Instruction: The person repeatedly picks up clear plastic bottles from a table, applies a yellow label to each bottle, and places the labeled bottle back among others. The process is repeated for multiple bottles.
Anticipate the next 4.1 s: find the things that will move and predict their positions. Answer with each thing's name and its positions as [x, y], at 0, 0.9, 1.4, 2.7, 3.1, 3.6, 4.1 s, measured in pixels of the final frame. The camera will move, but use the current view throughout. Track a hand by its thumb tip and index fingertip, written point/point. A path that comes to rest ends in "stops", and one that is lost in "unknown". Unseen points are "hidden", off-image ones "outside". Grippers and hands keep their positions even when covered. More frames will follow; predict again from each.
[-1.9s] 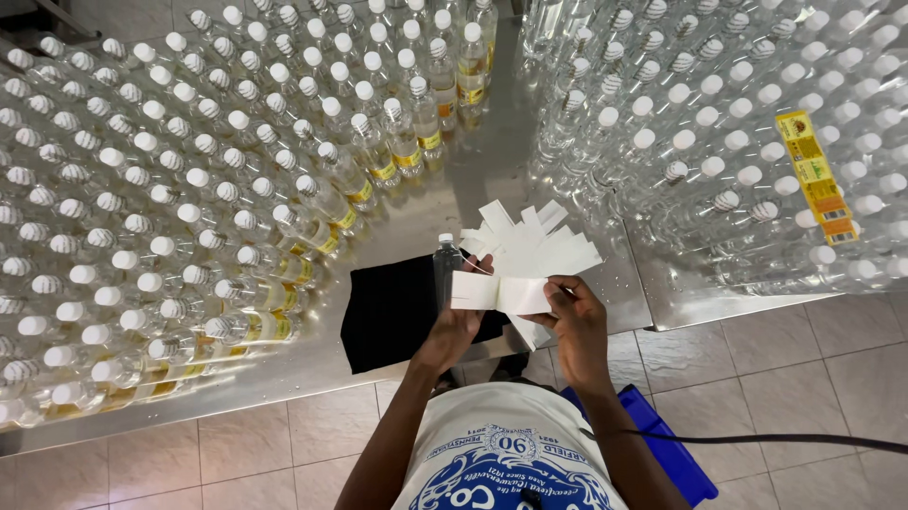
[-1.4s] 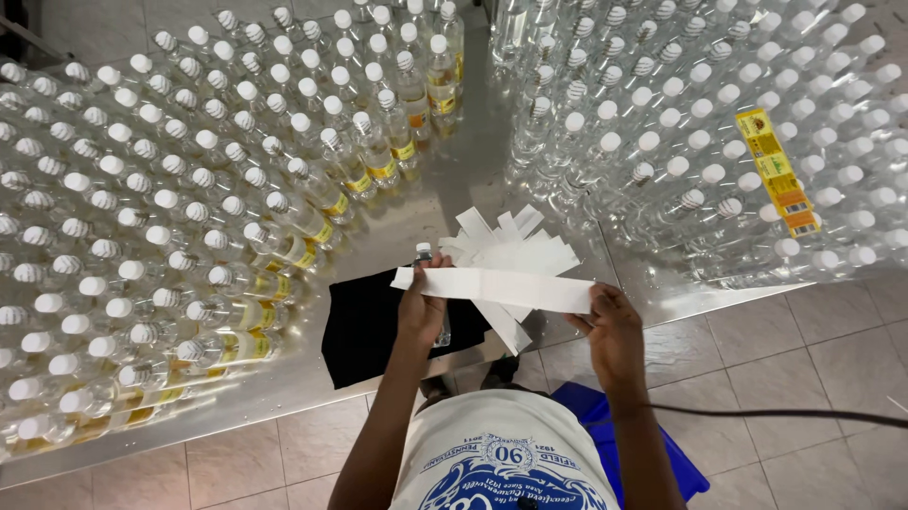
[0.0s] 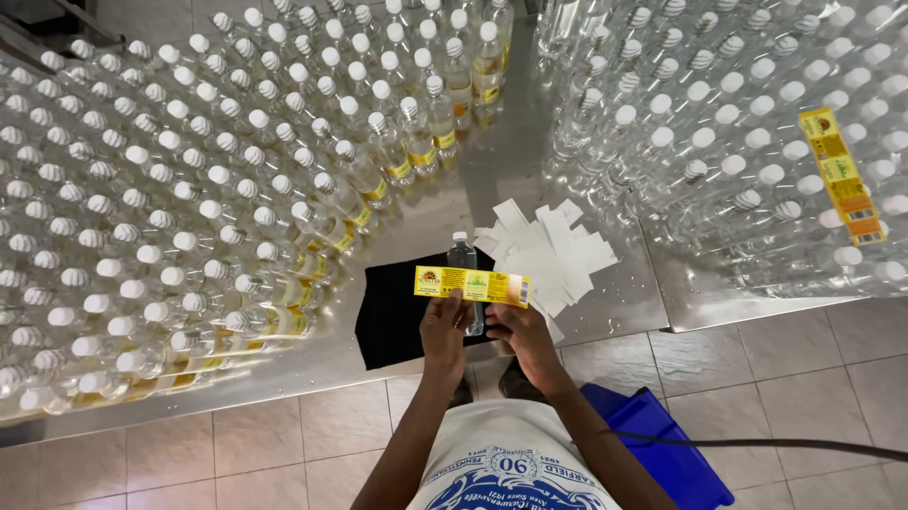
clear plastic bottle with white cap: [465, 280] [465, 280] [465, 280] [461, 267] [426, 270] [366, 313] [352, 311]
yellow label with white reverse: [472, 285] [463, 309] [462, 309] [477, 299] [467, 298] [416, 311] [380, 310]
left hand: [456, 290]/[456, 295] [450, 308]/[448, 321] [448, 311]/[447, 321] [448, 311]/[419, 300] [462, 320]/[448, 290] [440, 334]/[409, 297] [398, 318]/[368, 293]
right hand: [498, 307]/[491, 296] [483, 311]/[491, 305] [484, 312]/[492, 305] [467, 318]/[491, 298] [451, 328]/[480, 289] [419, 344]/[417, 308] [445, 340]/[438, 299]

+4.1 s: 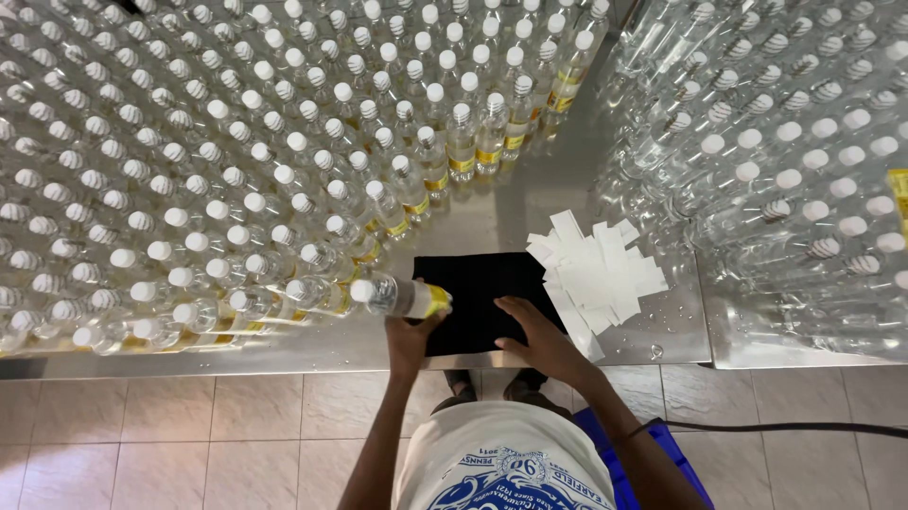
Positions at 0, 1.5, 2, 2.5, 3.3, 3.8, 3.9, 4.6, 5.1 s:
clear plastic bottle with white cap: [402, 297] [312, 332] hidden hidden hidden hidden hidden hidden [277, 320]
yellow label with white reverse: [431, 300] [333, 332] hidden hidden hidden hidden hidden hidden hidden
clear plastic bottle: hidden hidden hidden hidden hidden hidden hidden [565, 276] [505, 299]
yellow label with white reverse: [901, 195] [901, 195] [901, 195] outside outside [659, 283] [616, 289] [493, 321] [478, 335]
left hand: [448, 312]/[421, 281] [343, 327]/[298, 342] [322, 331]/[272, 348] [436, 306]/[398, 305] [491, 293]/[471, 277] [613, 277]/[602, 269] [576, 284]/[567, 281] [469, 313]/[470, 309] [470, 316]/[472, 303]
right hand: [496, 340]/[493, 299] [553, 315]/[547, 294] [700, 307]/[694, 296] outside outside [702, 277]/[701, 263] [713, 253]/[743, 241] [559, 276]/[580, 264] [508, 281]/[511, 269]

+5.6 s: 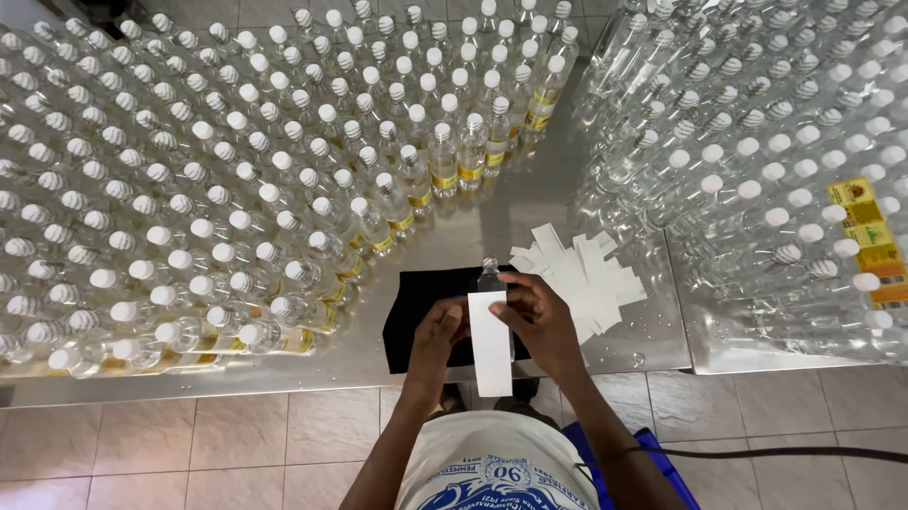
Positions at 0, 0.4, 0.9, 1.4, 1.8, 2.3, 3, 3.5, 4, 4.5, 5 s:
yellow label with white reverse: [491, 343] [511, 324] [552, 312] [574, 319] [524, 304] [537, 313] [540, 328] [556, 293] [720, 297] [592, 299] [490, 291]
white label backing strip: [491, 343] [510, 323] [546, 313] [564, 321] [501, 295] [528, 317] [517, 315] [490, 293] [554, 257] [545, 239] [545, 239]
left hand: [461, 308]/[478, 301] [486, 301]/[493, 293] [529, 309]/[528, 289] [542, 306]/[539, 291] [472, 281]/[461, 262] [528, 293]/[512, 266] [523, 307]/[525, 291] [448, 280]/[461, 279] [537, 245]/[522, 240] [574, 294]/[574, 289] [478, 303]/[478, 316]
right hand: [492, 307]/[499, 276] [507, 308]/[511, 292] [536, 311]/[541, 292] [568, 302]/[564, 291] [571, 333]/[562, 328] [549, 303]/[539, 299] [540, 316]/[532, 309] [607, 300]/[601, 295] [742, 310]/[738, 307] [605, 293]/[601, 288] [515, 307]/[503, 311]

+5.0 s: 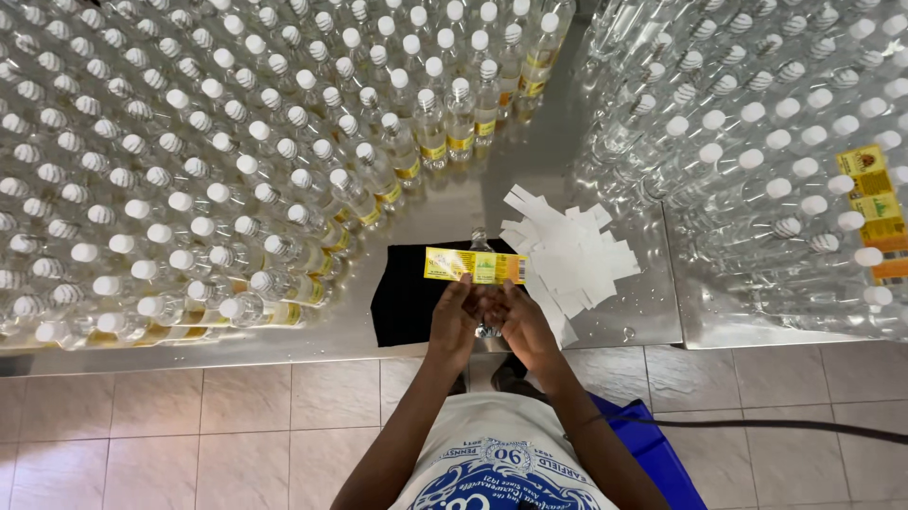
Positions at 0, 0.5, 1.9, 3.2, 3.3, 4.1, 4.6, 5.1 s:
clear plastic bottle: [484, 283] [484, 283] [484, 283] [432, 284] [419, 293] [243, 360] [253, 320] hidden
yellow label with white reverse: [475, 266] [483, 308] [481, 313] [483, 288] [472, 293] [269, 353] hidden hidden
yellow label with white reverse: hidden hidden hidden hidden hidden hidden [872, 213] [892, 204]
left hand: [465, 278]/[465, 291] [471, 313]/[472, 322] [476, 318]/[472, 326] [485, 315]/[467, 276] [482, 330]/[460, 279] [284, 348]/[243, 349] [282, 353]/[227, 362] [420, 311]/[379, 305]
right hand: [502, 283]/[490, 286] [503, 312]/[508, 312] [504, 317]/[509, 313] [477, 337]/[509, 303] [462, 341]/[472, 309] [440, 350]/[433, 316] [552, 308]/[549, 287] [884, 266]/[902, 253]

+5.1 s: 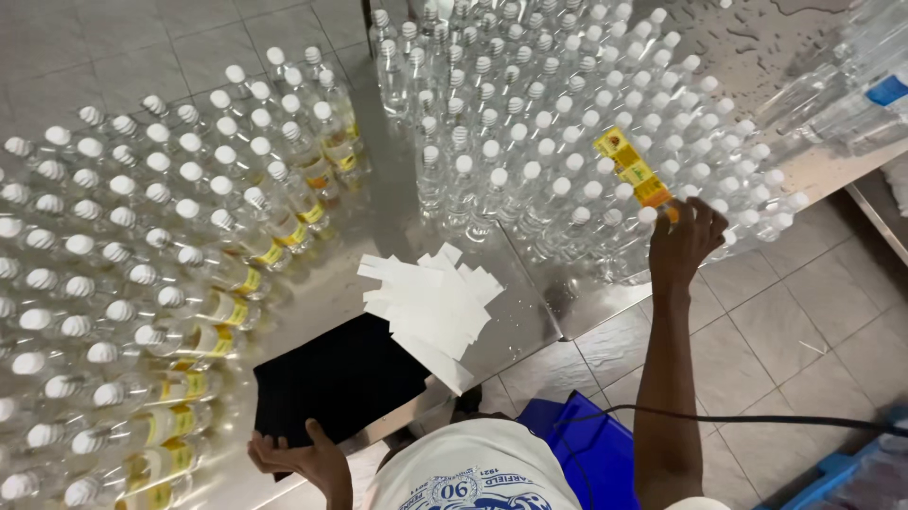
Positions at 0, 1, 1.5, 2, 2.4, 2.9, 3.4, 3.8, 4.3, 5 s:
clear plastic bottle with white cap: hidden hidden hidden hidden [493, 201] [466, 239] [366, 370] [352, 376] stops
yellow label with white reverse: [636, 173] [663, 156] [675, 156] [434, 316] [358, 372] [282, 426] [256, 451] [274, 452] [312, 457] [360, 386]
white label backing strip: hidden hidden hidden hidden hidden hidden [296, 433] [316, 432] [360, 425] [387, 366]
left hand: [304, 419]/[256, 435] [385, 374]/[358, 365] [393, 363]/[385, 350] [428, 310]/[420, 309] [360, 359]/[350, 351] [305, 391]/[324, 364] [305, 416]/[334, 381] [324, 413]/[363, 397] [321, 379]/[331, 364] [378, 355]/[379, 339]
right hand: [664, 216]/[669, 202] [670, 183]/[676, 178] [677, 187]/[680, 184] [477, 304]/[472, 291] [472, 210]/[510, 195] [449, 257]/[481, 239] [357, 381]/[379, 353] [336, 372]/[329, 360] [355, 388]/[352, 353] [379, 372]/[373, 336]

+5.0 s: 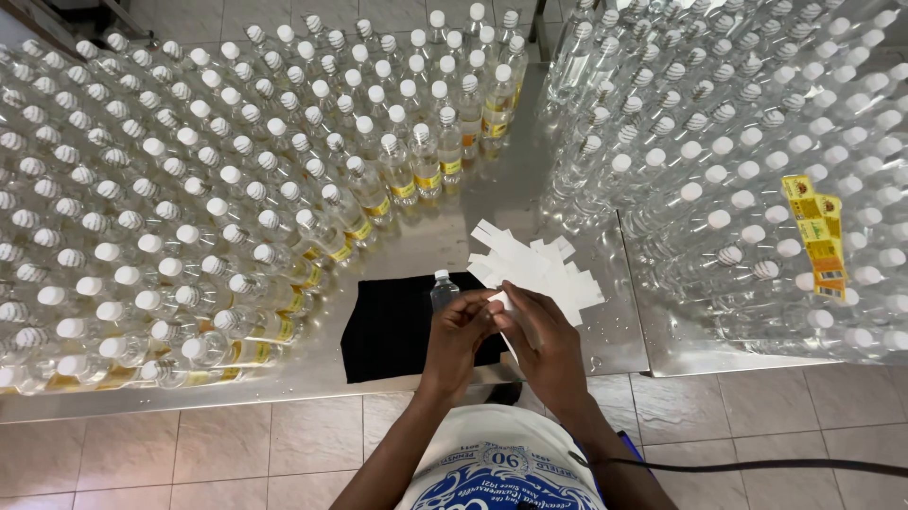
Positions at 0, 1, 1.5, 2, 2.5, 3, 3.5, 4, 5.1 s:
yellow label with white reverse: [505, 317] [487, 291] [500, 322] [516, 335] [492, 326] [544, 304] [526, 306] [524, 303] [431, 303]
white label backing strip: [505, 317] [487, 291] [500, 322] [516, 335] [492, 326] [544, 300] [526, 306] [533, 304] [508, 319]
left hand: [499, 305]/[502, 291] [423, 281]/[419, 274] [518, 339]/[523, 309] [511, 340]/[517, 314] [471, 305]/[480, 300] [448, 319]/[453, 302] [504, 306]/[511, 301] [516, 307]/[519, 296] [420, 303]/[408, 286]
right hand: [501, 319]/[507, 285] [534, 331]/[536, 304] [528, 326]/[526, 324] [519, 331]/[519, 327] [512, 327]/[512, 315] [569, 289]/[562, 277] [574, 291]/[553, 286] [524, 321]/[535, 284] [499, 304]/[515, 276]

